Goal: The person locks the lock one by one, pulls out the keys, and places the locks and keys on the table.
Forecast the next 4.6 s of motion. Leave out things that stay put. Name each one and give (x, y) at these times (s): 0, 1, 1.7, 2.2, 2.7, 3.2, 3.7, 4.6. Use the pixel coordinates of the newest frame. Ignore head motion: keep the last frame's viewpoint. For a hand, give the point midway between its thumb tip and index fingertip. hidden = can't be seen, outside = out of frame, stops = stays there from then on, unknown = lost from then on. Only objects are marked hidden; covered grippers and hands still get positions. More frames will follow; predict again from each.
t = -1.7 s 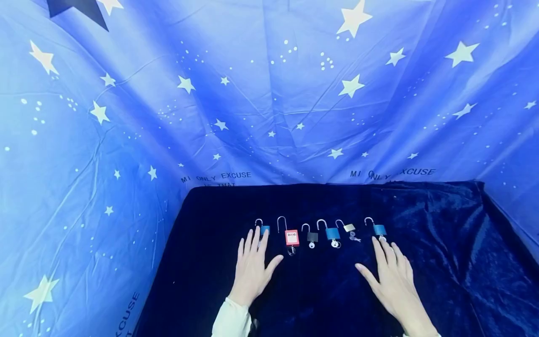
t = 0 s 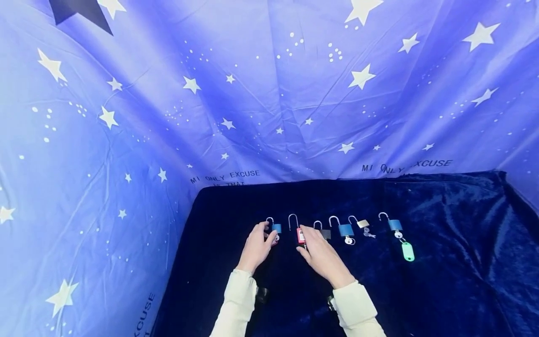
silver key with red tag: (276, 240) (276, 240) (275, 240) (271, 245) (274, 247) (280, 243) (280, 247) (284, 252)
right hand: (307, 237) (285, 234) (287, 236) (284, 236) (286, 233) stops

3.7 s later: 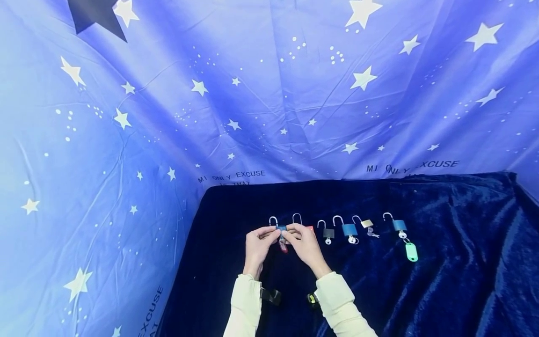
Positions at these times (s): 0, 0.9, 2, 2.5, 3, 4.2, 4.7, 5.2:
silver key with red tag: (284, 245) (288, 249) (293, 249) stops
left hand: (285, 231) (285, 222) (288, 220) (288, 218) (289, 218) (293, 221) stops

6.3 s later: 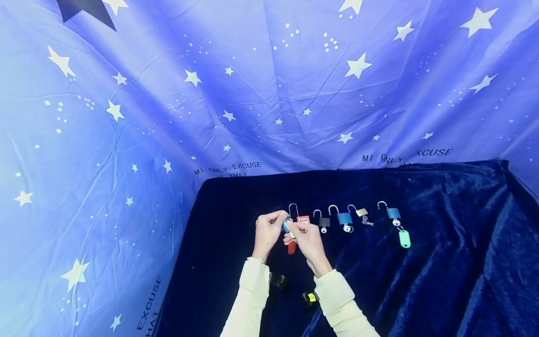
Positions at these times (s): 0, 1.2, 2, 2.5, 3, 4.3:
blue padlock: (286, 226) (283, 219) (282, 216) (282, 215) (279, 214) (272, 211)
silver key with red tag: (291, 244) (287, 242) (289, 239) (289, 238) (283, 236) (280, 244)
left hand: (295, 215) (288, 218) (286, 214) (286, 212) (283, 211) (277, 207)
right hand: (293, 226) (288, 224) (289, 225) (289, 225) (288, 228) (285, 237)

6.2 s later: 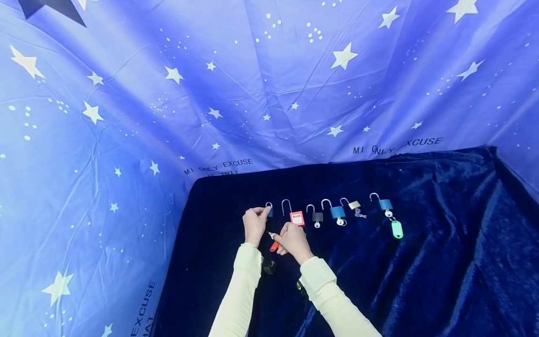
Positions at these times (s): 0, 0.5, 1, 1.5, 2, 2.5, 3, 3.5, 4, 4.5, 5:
left hand: (276, 209) (275, 209) (272, 205) (282, 202) (295, 211) (300, 216) (301, 216) (300, 215) (297, 212) (297, 211) (293, 202)
right hand: (284, 238) (284, 236) (290, 234) (306, 217) (311, 219) (307, 222) stops

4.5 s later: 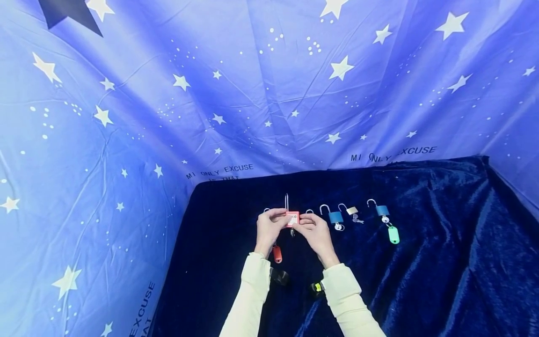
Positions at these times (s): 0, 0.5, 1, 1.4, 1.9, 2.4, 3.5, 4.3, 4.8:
left hand: (296, 214) (292, 205) (294, 199) (298, 199) (299, 202) (302, 206) (300, 204) (301, 205) (298, 202)
right hand: (304, 222) (304, 223) (303, 223) (302, 224) (303, 224) (306, 223) (301, 232) stops

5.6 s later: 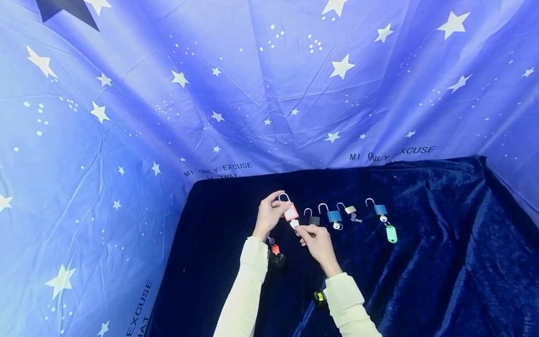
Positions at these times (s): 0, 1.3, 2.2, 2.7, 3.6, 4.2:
black-headed key with ring: (297, 227) (299, 228) (302, 235) (299, 231) (297, 236) (297, 239)
left hand: (294, 198) (295, 198) (283, 193) (285, 196) (291, 201) (292, 202)
right hand: (303, 230) (306, 231) (309, 235) (310, 227) (307, 236) (309, 242)

